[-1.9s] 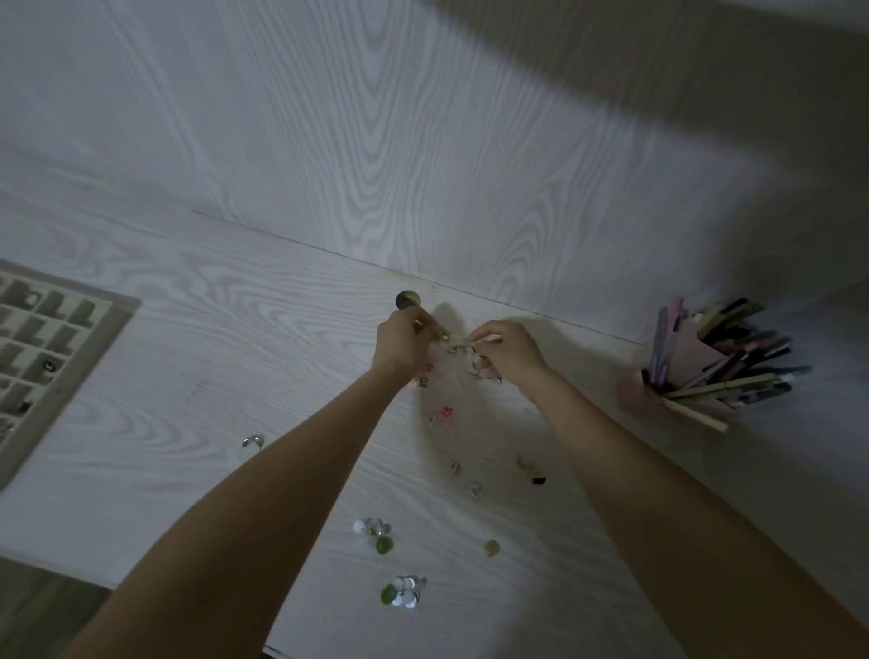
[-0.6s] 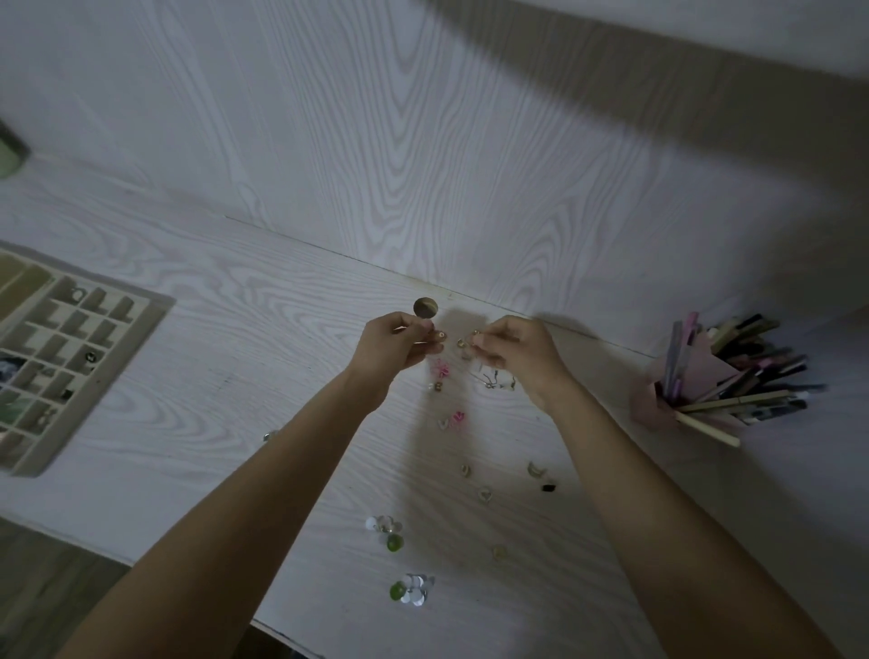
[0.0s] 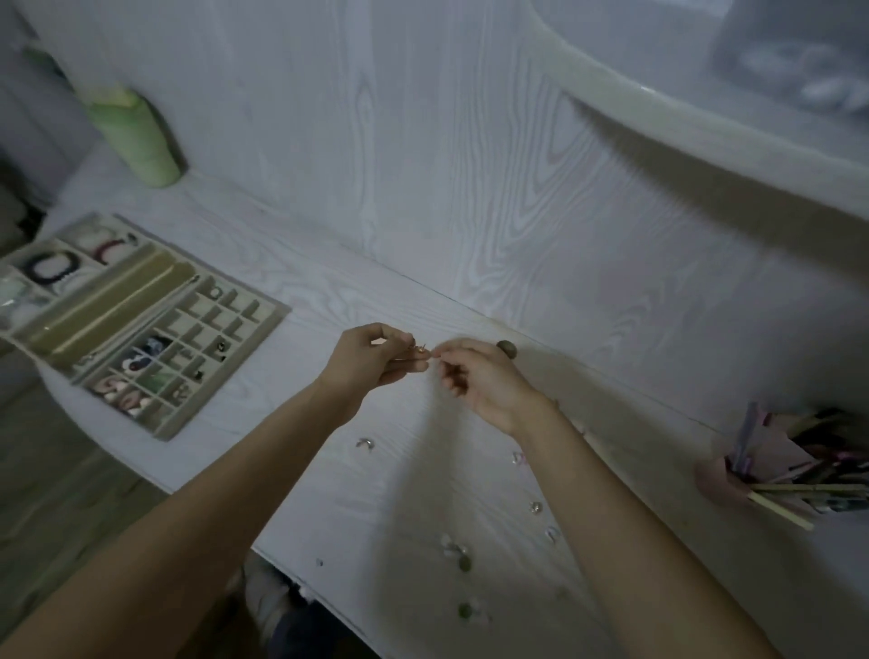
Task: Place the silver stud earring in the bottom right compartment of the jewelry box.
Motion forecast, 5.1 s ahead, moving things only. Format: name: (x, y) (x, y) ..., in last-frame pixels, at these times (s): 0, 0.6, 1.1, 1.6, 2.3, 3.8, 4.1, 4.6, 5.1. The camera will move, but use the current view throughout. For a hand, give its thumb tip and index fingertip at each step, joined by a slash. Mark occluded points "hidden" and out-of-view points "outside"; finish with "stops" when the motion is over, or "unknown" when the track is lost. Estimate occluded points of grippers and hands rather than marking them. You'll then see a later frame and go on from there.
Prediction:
silver stud earring: (421, 349) (181, 306) (147, 300) (161, 311) hidden hidden hidden hidden hidden
left hand: (408, 334)/(410, 342) (184, 303)/(184, 311) (147, 305)/(148, 298) (149, 307)/(152, 318) (130, 312)/(134, 309) (122, 331)/(162, 307) (121, 328)/(160, 309) (128, 329)/(163, 310) (127, 334)/(165, 313)
right hand: (441, 357)/(432, 357) (193, 314)/(192, 309) (162, 302)/(158, 295) (167, 306)/(171, 317) (188, 314)/(178, 326) (170, 302)/(169, 302) (178, 307)/(175, 304) (166, 317)/(173, 320) (181, 307)/(170, 310)

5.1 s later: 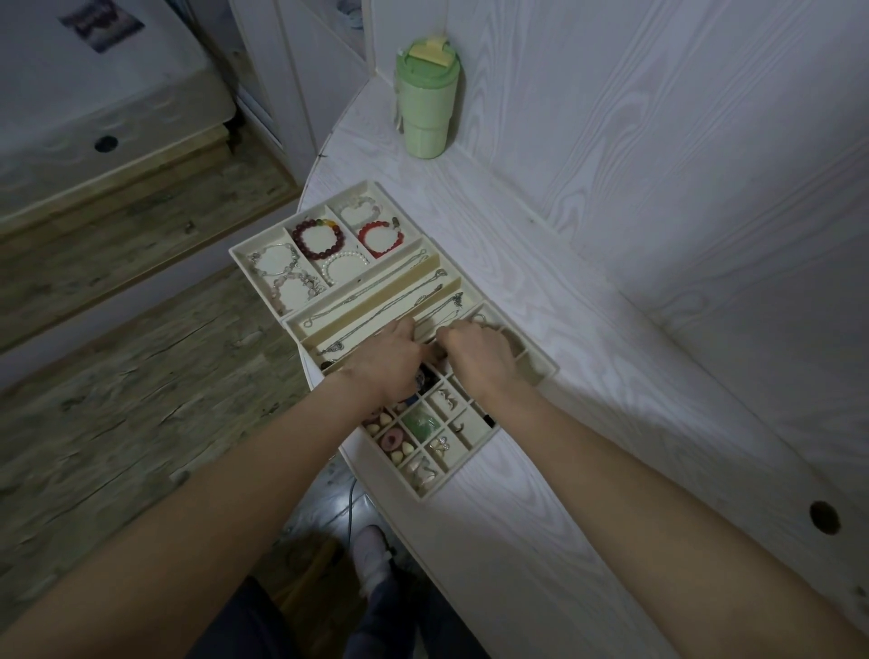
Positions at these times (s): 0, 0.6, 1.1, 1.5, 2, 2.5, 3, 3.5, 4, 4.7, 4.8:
left hand: (411, 367)/(443, 345) (450, 330)/(451, 329) (460, 343)/(455, 344) (459, 346)/(462, 341) (440, 355)/(439, 349) (398, 360)/(432, 355) (408, 366)/(430, 349) (409, 365)/(431, 351) (409, 358)/(423, 345) (403, 370)/(441, 350) (405, 370)/(439, 349)
right hand: (464, 346)/(448, 343) (462, 336)/(449, 318) (462, 336)/(453, 329) (465, 346)/(461, 346) (454, 353)/(447, 354) (473, 348)/(461, 364) (467, 343)/(454, 354) (470, 345)/(459, 353) (455, 344)/(443, 348) (465, 351)/(450, 354) (465, 352)/(447, 353)

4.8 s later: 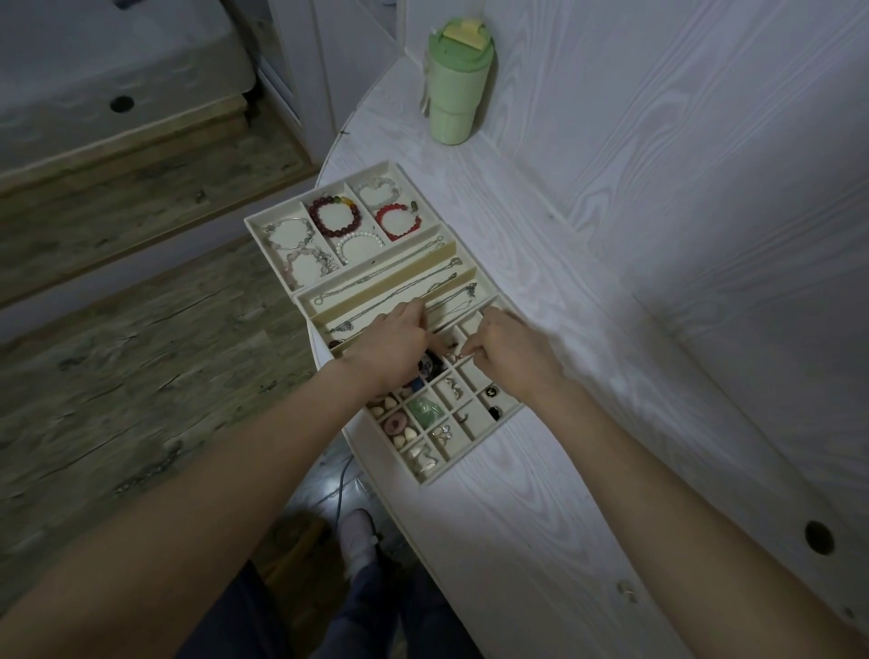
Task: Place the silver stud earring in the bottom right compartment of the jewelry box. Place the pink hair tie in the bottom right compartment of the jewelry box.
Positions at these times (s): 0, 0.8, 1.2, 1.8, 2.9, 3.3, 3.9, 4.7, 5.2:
left hand: (413, 356)/(449, 338) (415, 353)/(449, 339) (418, 354)/(450, 341) (414, 351)/(440, 337) (418, 353)/(446, 340) (414, 357)/(455, 341) (464, 360)/(460, 359) outside/(860, 656) (832, 646)/(837, 631)
right hand: (476, 343)/(457, 342) (464, 341)/(467, 343) (462, 335)/(463, 340) (460, 334)/(454, 343) (469, 333)/(466, 343) (478, 336)/(473, 348) (528, 405)/(516, 398) outside outside

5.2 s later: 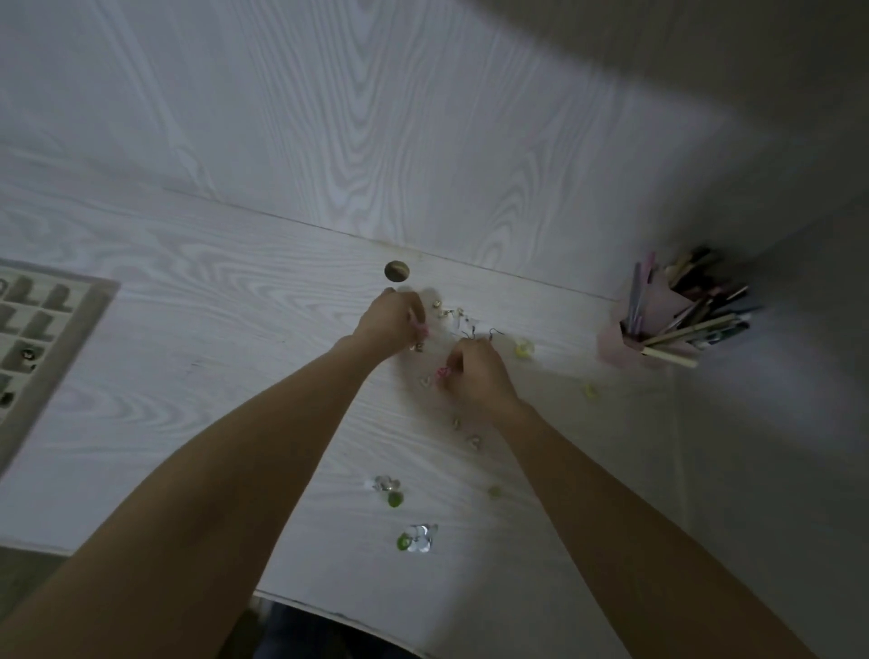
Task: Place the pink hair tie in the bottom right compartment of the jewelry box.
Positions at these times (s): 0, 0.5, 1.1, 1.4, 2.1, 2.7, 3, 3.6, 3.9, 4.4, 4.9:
pink flower hair tie: (422, 329) (412, 305) (122, 311) outside outside outside outside outside stops
pink flower hair tie: (444, 375) (451, 344) (229, 338) (61, 304) hidden hidden hidden hidden hidden outside outside
left hand: (424, 334)/(419, 323) (421, 306)/(415, 307) (142, 315)/(152, 312) outside outside outside outside outside outside outside outside
right hand: (441, 378)/(445, 372) (448, 350)/(444, 340) (178, 315)/(154, 310) outside outside (14, 338)/outside (17, 338)/outside (9, 327)/outside outside outside outside

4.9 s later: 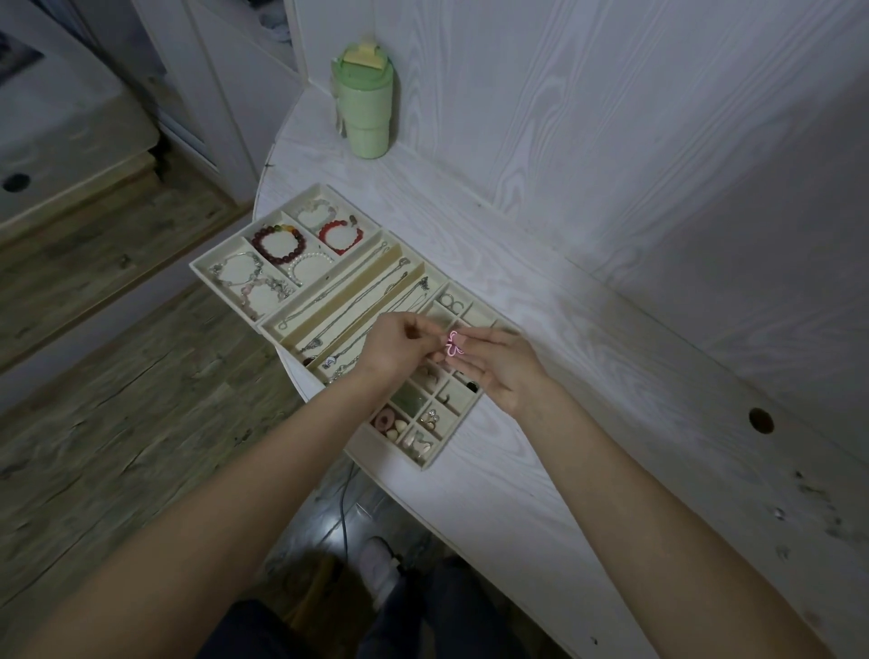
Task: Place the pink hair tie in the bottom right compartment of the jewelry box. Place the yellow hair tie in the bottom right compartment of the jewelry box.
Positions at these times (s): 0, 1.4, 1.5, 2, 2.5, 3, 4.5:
pink flower hair tie: (454, 342) (445, 356) (445, 358) stops
left hand: (442, 341)/(445, 338) (432, 346)/(434, 342) (432, 339)/(434, 335) (425, 358)/(436, 349) (429, 368)/(433, 346) (425, 368)/(426, 347) (697, 444)/(699, 436)
right hand: (451, 341)/(454, 335) (471, 359)/(451, 368) (471, 360)/(452, 368) (467, 355)/(458, 369) (470, 354)/(458, 364) (472, 359)/(457, 377) (745, 513)/(747, 476)

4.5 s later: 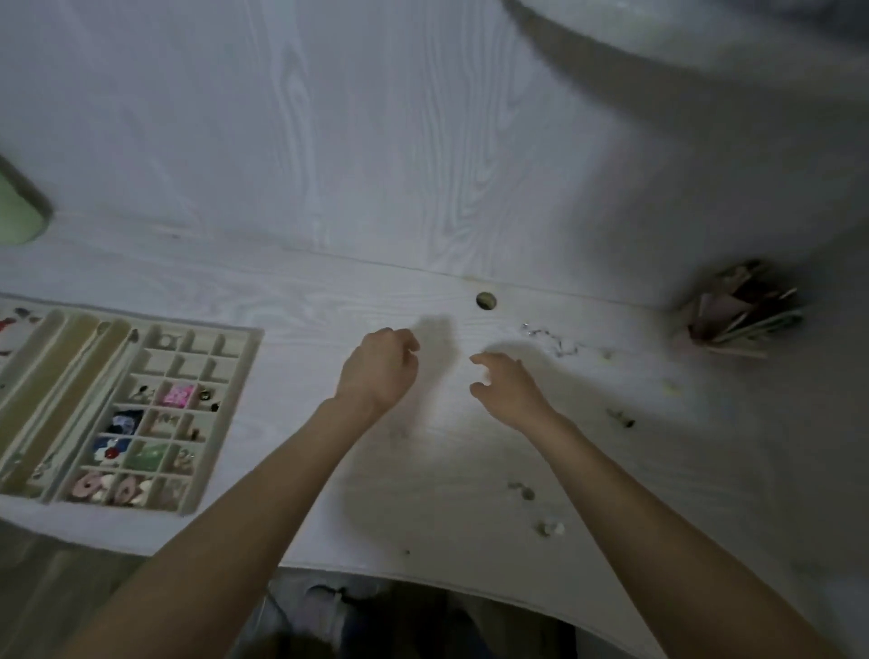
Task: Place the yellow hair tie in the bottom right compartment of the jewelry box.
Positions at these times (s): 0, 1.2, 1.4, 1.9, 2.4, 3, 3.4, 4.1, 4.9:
yellow flower hair tie: (606, 356) (600, 370) (599, 372) (457, 356) (191, 360) (125, 360) (126, 361) stops
left hand: (402, 350)/(413, 342) (527, 359)/(522, 356) (541, 357)/(541, 357) (421, 364)/(447, 358) (147, 388)/(145, 350) (104, 387)/(128, 377) (101, 397)/(124, 379) (96, 391)/(124, 366) (108, 382)/(127, 374)
right hand: (471, 380)/(472, 351) (593, 376)/(584, 369) (581, 366)/(573, 373) (452, 347)/(440, 349) (216, 356)/(208, 355) (153, 357)/(140, 361) (155, 357)/(143, 357) (160, 352)/(149, 341) (156, 361)/(149, 348)

